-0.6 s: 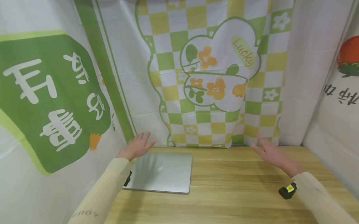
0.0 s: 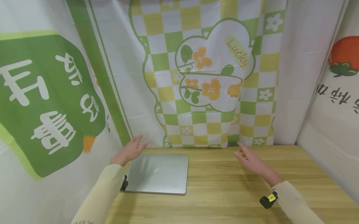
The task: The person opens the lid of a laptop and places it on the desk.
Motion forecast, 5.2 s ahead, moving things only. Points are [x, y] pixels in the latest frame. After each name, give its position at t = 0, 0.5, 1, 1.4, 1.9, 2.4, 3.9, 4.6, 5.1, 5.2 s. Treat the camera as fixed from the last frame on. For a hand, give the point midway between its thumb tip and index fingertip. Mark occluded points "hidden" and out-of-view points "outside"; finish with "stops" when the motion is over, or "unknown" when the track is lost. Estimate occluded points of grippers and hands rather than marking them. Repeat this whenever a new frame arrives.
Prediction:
left hand: [140, 137] [136, 140] [132, 145] [131, 148] [131, 151] [131, 154] [131, 163] stops
right hand: [230, 146] [220, 153] [210, 159] [202, 163] [191, 168] [186, 172] [182, 177] [183, 178] stops

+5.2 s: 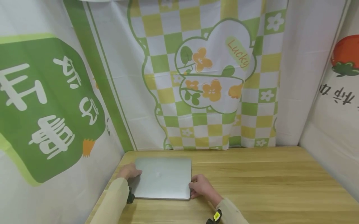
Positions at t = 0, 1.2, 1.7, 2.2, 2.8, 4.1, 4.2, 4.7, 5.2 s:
silver laptop: [160, 177] [166, 179] [169, 180] [171, 180] [174, 182] [180, 184] [181, 184] [183, 185] [187, 185]
left hand: [134, 168] [139, 170] [141, 170] [142, 171] [145, 172] [151, 174] [152, 174] [153, 174] [156, 174]
right hand: [185, 182] [191, 185] [195, 185] [197, 185] [200, 185] [208, 187] [208, 187] [211, 187] [215, 188]

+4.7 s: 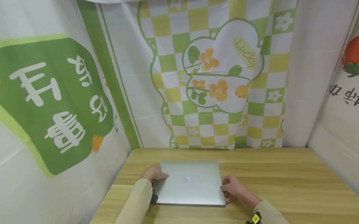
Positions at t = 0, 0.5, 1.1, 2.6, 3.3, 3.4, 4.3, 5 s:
silver laptop: [188, 182] [192, 183] [199, 185] [211, 186] [216, 188] [216, 189] [222, 190] [224, 191]
left hand: [159, 171] [162, 172] [167, 173] [178, 175] [182, 176] [182, 177] [187, 180] [187, 179]
right hand: [216, 186] [220, 187] [227, 189] [241, 190] [246, 191] [246, 192] [253, 194] [255, 194]

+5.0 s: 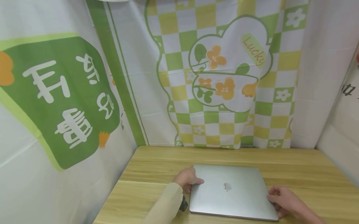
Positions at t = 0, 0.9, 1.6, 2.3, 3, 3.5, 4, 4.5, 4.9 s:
left hand: [192, 177] [194, 179] [192, 183] [191, 188] [189, 194] unknown
right hand: [260, 195] [262, 196] [254, 196] [239, 196] [225, 202] [223, 205] [223, 208] [221, 215] [219, 212]

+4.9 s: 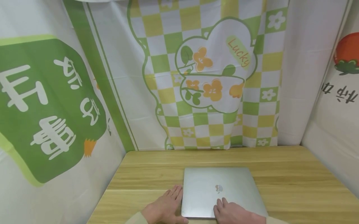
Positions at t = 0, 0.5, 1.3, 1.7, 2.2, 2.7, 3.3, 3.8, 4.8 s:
right hand: [210, 215] [207, 215] [207, 215] [209, 217] [215, 217] [216, 216] [217, 211] [217, 204] [220, 191]

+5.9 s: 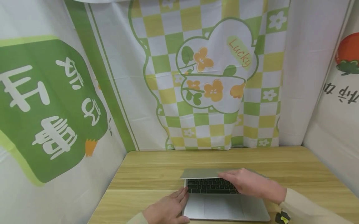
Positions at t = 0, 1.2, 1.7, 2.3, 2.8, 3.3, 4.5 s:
silver laptop: [221, 192] [222, 190] [222, 189] [222, 187] [222, 185] [222, 183] [221, 180]
right hand: [218, 176] [216, 166] [216, 162] [214, 157] [212, 152] [212, 149] [211, 141]

